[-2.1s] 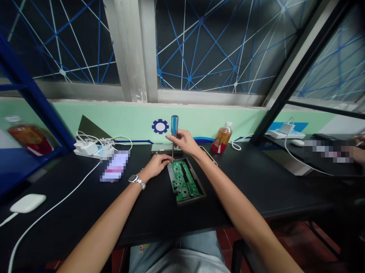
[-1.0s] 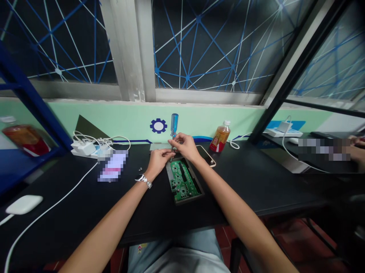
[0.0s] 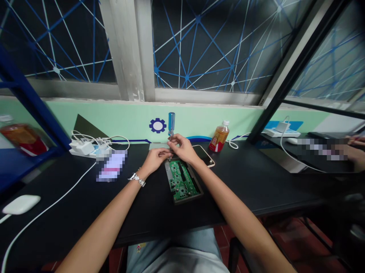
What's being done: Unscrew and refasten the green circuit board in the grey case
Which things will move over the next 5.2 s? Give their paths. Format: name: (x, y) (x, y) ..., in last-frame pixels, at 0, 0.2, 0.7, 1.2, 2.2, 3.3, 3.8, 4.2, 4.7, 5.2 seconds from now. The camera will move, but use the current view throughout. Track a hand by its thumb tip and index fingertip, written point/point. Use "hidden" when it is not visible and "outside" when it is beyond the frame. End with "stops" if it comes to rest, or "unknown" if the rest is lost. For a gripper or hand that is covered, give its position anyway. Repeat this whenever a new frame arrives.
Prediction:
blue-handled screwdriver: (171, 130) (169, 131) (172, 131) (171, 132) (172, 132) (196, 138) (197, 138) (197, 138) (197, 141) (196, 143)
left hand: (172, 155)/(172, 155) (173, 155)/(171, 155) (175, 156)/(175, 155) (173, 155)/(174, 153) (174, 155)/(174, 156) (172, 165)/(170, 163) (171, 163)/(171, 164) (170, 162)/(168, 157) (168, 157)/(167, 158) (166, 155)/(165, 155)
right hand: (170, 143)/(170, 141) (169, 145)/(169, 145) (169, 145)/(171, 144) (167, 147)/(165, 147) (168, 147)/(169, 146) (188, 140)/(190, 142) stops

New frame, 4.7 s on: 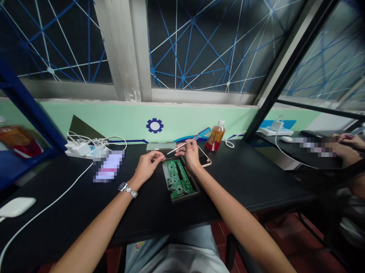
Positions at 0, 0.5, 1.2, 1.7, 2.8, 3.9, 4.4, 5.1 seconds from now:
blue-handled screwdriver: (192, 140) (192, 142) (199, 141) (195, 140) (190, 151) (181, 151) (181, 151) hidden
green circuit board: (179, 179) (179, 179) (179, 179) (179, 179) (179, 179) (173, 179) (172, 165) (172, 161)
left hand: (164, 157)/(164, 158) (163, 155)/(161, 154) (147, 161)/(148, 161) (138, 170)/(140, 164) (166, 158)/(168, 155) (167, 156)/(168, 158) (158, 144)/(167, 148) (162, 152)/(163, 150)
right hand: (187, 139)/(188, 142) (185, 141)/(187, 143) (191, 136)/(191, 141) (184, 138)/(186, 143) (189, 154)/(191, 161) (171, 170)/(177, 171) (173, 157)/(177, 166) (183, 145)/(181, 158)

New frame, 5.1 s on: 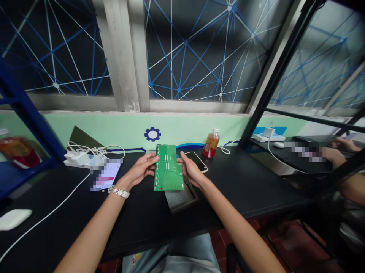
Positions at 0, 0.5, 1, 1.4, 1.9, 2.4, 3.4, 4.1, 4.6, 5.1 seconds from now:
left hand: (159, 160)/(160, 158) (165, 163)/(163, 157) (158, 167)/(157, 160) (159, 168)/(151, 173) (159, 169)/(153, 173) (161, 168)/(158, 173) (161, 165)/(160, 158) (165, 163)/(167, 157) (157, 165)/(159, 152) (161, 163)/(161, 169)
right hand: (179, 153)/(177, 165) (169, 165)/(166, 167) (174, 163)/(171, 165) (182, 152)/(181, 165) (173, 168)/(175, 168) (169, 169)/(170, 166) (181, 167)/(176, 163) (170, 178)/(166, 164) (175, 168)/(177, 164) (178, 161)/(182, 155)

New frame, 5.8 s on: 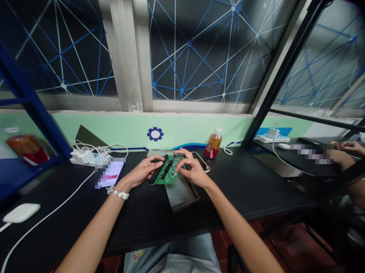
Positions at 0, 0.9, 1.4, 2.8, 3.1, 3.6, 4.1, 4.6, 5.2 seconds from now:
green circuit board: (167, 170) (169, 170) (168, 177) (158, 182) stops
left hand: (163, 163)/(165, 159) (163, 164)/(164, 160) (164, 169)/(165, 166) (160, 171)/(153, 170) stops
right hand: (177, 170)/(176, 171) (185, 157)/(187, 160) (180, 163)/(184, 159) (175, 170)/(180, 166) (177, 171)/(180, 165) (177, 171)/(181, 165) (177, 168)/(179, 164) (177, 173)/(180, 168) (176, 171)/(178, 168)

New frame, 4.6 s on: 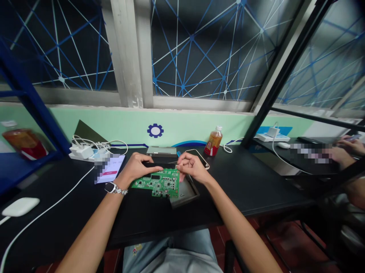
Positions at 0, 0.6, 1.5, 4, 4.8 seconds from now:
green circuit board: (157, 180) (157, 179) (165, 178) (167, 172) (169, 167)
left hand: (160, 169)/(152, 167) (160, 168)/(153, 166) (161, 161)/(159, 157) unknown
right hand: (177, 170)/(180, 164) (177, 167)/(179, 164) (174, 167)/(173, 171) (169, 181)/(176, 183) (170, 169)/(175, 150)

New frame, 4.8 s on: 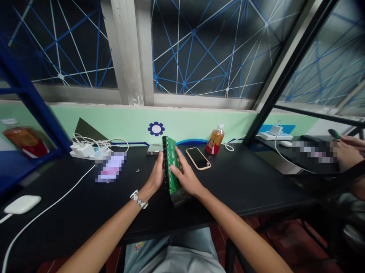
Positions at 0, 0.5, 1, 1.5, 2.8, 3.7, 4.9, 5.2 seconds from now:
green circuit board: (171, 165) (166, 166) (164, 168) (166, 162) (166, 169) (169, 168) (169, 165) (167, 179)
right hand: (172, 168)/(177, 148) (173, 179)/(173, 152) (162, 206)/(164, 157) (175, 169)/(174, 154) (182, 164)/(180, 165) (171, 175)/(174, 164) (187, 159)/(189, 148) (180, 168)/(181, 163)

